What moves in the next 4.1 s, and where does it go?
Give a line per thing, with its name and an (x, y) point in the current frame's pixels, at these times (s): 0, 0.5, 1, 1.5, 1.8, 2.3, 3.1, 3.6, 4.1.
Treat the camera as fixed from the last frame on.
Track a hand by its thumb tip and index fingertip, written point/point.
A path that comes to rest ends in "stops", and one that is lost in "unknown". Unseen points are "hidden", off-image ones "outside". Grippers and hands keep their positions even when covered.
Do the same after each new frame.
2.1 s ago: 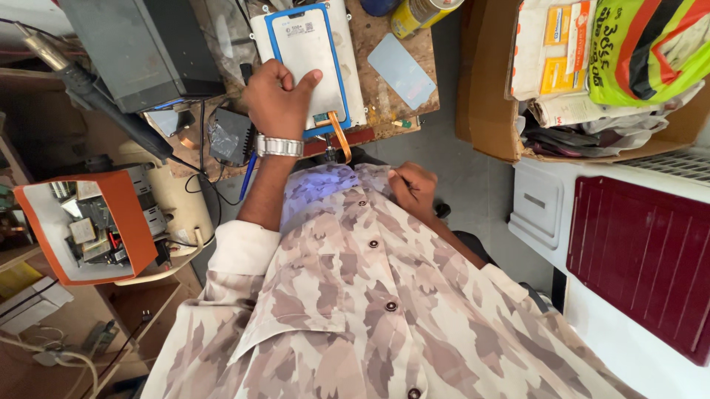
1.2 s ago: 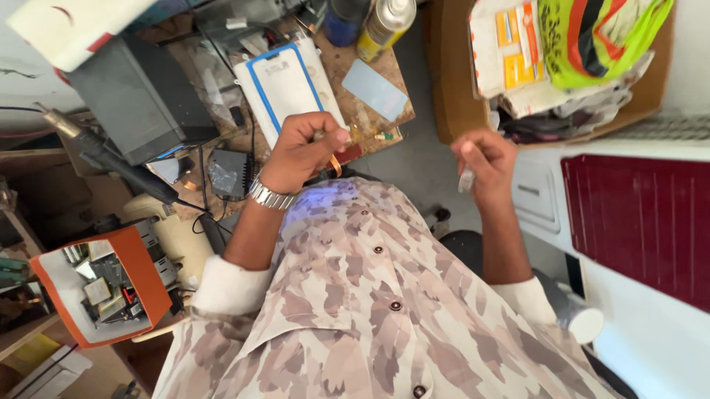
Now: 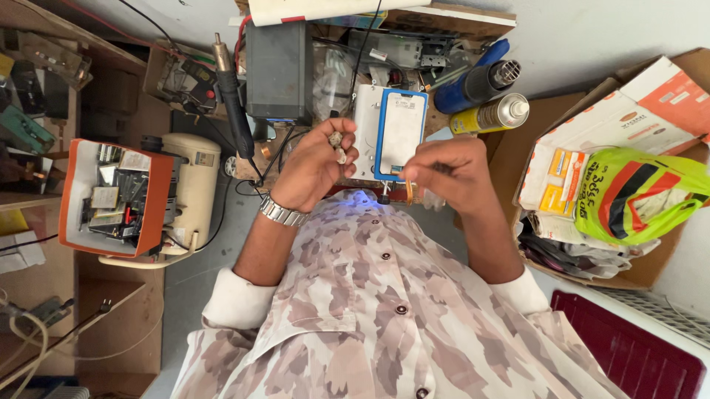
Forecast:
thin cutting wire with a small whitish wad grip: (337, 145) (378, 152) (379, 161) (389, 167) (377, 136) (381, 178) (378, 170) (369, 184) (343, 174)
left hand: (341, 151)/(351, 130) (382, 170)/(383, 140) (376, 160)/(384, 154) (381, 159)/(382, 149) (364, 132)/(368, 126) (377, 166)/(378, 160) (365, 156)/(364, 153) (355, 168)/(364, 167) (345, 175)/(357, 157)
right hand: (410, 172)/(409, 176) (408, 177)/(410, 178) (415, 178)/(423, 180) (405, 150)/(406, 156) (393, 179)/(406, 181) (413, 112)/(415, 119) (389, 117)/(386, 120) (416, 95)/(421, 109) (395, 140)/(396, 150)

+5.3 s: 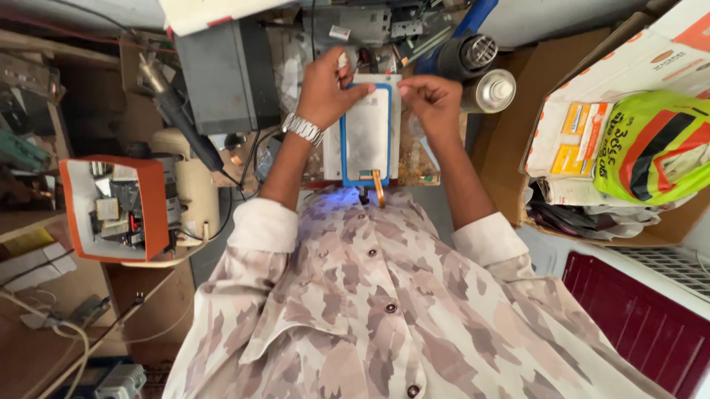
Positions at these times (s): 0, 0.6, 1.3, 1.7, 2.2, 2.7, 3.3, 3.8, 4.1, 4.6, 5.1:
thin cutting wire with a small whitish wad grip: (342, 61) (338, 66) (341, 66) (343, 68) (350, 67) (352, 63) (305, 58) (299, 71) (292, 85) (286, 114) (301, 66)
left hand: (372, 88)/(340, 80) (368, 82)/(340, 79) (371, 79)/(344, 79) (372, 77)/(345, 81) (374, 81)/(348, 76) (369, 66)/(349, 73) (328, 50)/(311, 73) (327, 63)/(302, 84) (332, 90)/(297, 98) (325, 113)/(292, 126) (324, 73)/(304, 62)
right hand: (400, 92)/(399, 88) (398, 101)/(398, 97) (401, 97)/(401, 95) (402, 97)/(402, 94) (401, 107)/(402, 104) (405, 122)/(405, 118) (403, 125)/(403, 122) (405, 120)/(405, 119) (402, 112)/(404, 111) (398, 99)/(403, 105) (398, 91)/(402, 101)

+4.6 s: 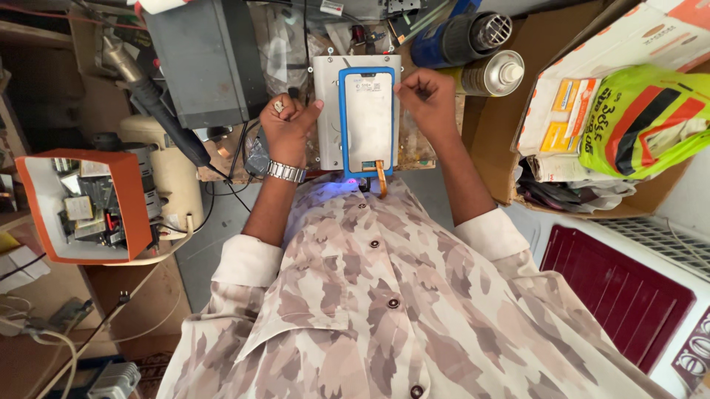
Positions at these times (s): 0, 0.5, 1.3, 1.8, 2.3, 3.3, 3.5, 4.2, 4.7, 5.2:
thin cutting wire with a small whitish wad grip: (278, 106) (292, 53) (291, 88) (301, 116) (306, 125) (297, 123) (296, 117) (311, 86) (319, 62) (314, 67)
left hand: (320, 104)/(286, 119) (319, 62)/(297, 50) (314, 83)/(311, 83) (322, 111)/(321, 115) (326, 109)/(322, 134) (315, 107)/(313, 131) (316, 99)/(308, 124) (329, 71)/(320, 95) (333, 50)/(324, 73) (330, 59)/(326, 76)
right hand: (397, 87)/(402, 93) (396, 78)/(401, 89) (395, 80)/(400, 89) (393, 79)/(399, 89) (396, 78)/(400, 86) (393, 96)/(391, 96) (395, 100)/(393, 100) (401, 113)/(398, 111) (405, 117)/(401, 117) (408, 110)/(405, 110)

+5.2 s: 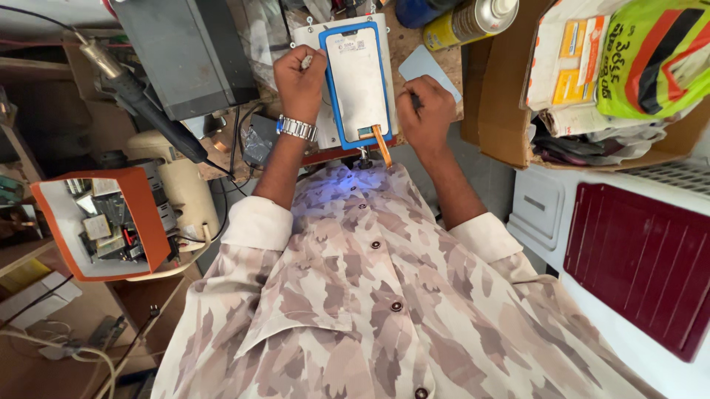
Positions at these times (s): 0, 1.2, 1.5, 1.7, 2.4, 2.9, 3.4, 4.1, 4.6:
thin cutting wire with a small whitish wad grip: (306, 62) (305, 118) (308, 131) (307, 137) (299, 119) (296, 101) (286, 53) (294, 100) (289, 70)
left hand: (322, 52)/(320, 70) (318, 105)/(323, 117) (320, 117)/(324, 129) (319, 122)/(324, 137) (310, 97)/(311, 122) (314, 80)/(317, 94) (280, 48)/(297, 65) (308, 78)/(304, 101) (255, 40)/(274, 58)
right hand: (409, 92)/(406, 93) (398, 73)/(400, 74) (393, 70)/(395, 71) (390, 71)/(390, 72) (394, 88)/(392, 88) (393, 103)/(390, 103) (396, 115)/(393, 114) (403, 114)/(399, 112) (406, 116)/(402, 114)

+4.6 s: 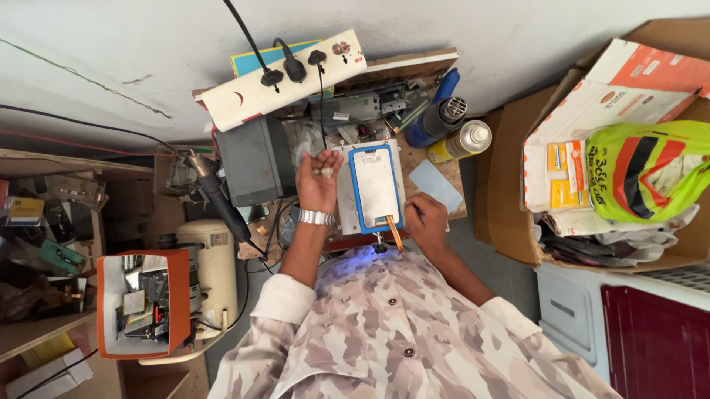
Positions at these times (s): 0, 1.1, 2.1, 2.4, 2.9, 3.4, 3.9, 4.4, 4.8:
thin cutting wire with a small whitish wad grip: (325, 172) (333, 200) hidden hidden (328, 177) (338, 196) (320, 170) (329, 180) (336, 187)
left hand: (304, 154)/(316, 165) (330, 200)/(324, 205) (306, 176)/(305, 174) (335, 197)/(342, 195) (320, 177)/(323, 172) (332, 191)/(333, 192) (318, 169)/(317, 158) (317, 154)/(321, 142) (331, 183)/(337, 178)

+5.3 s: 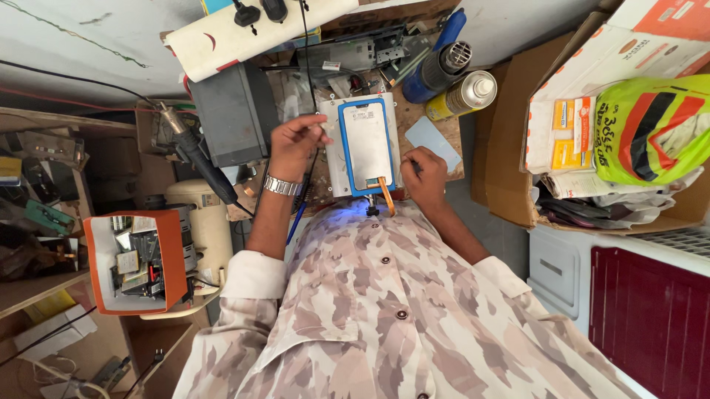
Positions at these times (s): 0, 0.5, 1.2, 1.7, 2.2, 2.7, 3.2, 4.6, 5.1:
thin cutting wire with a small whitish wad grip: (326, 125) (306, 119) (321, 102) (317, 142) (308, 149) (298, 152) (301, 140) (329, 129) (325, 132)
left hand: (320, 129)/(324, 116) (298, 121)/(300, 115) (313, 104)/(316, 97) (305, 130)/(322, 141) (326, 147)/(326, 147) (315, 146)/(317, 146) (289, 138)/(302, 135) (325, 126)/(330, 122) (340, 131)/(332, 127)
right hand: (407, 159)/(405, 159) (407, 159)/(405, 159) (410, 158)/(408, 158) (392, 155)/(393, 135) (394, 145)/(402, 136) (403, 127)/(409, 115) (321, 149)/(320, 144) (343, 123)/(337, 121) (341, 130)/(335, 128)

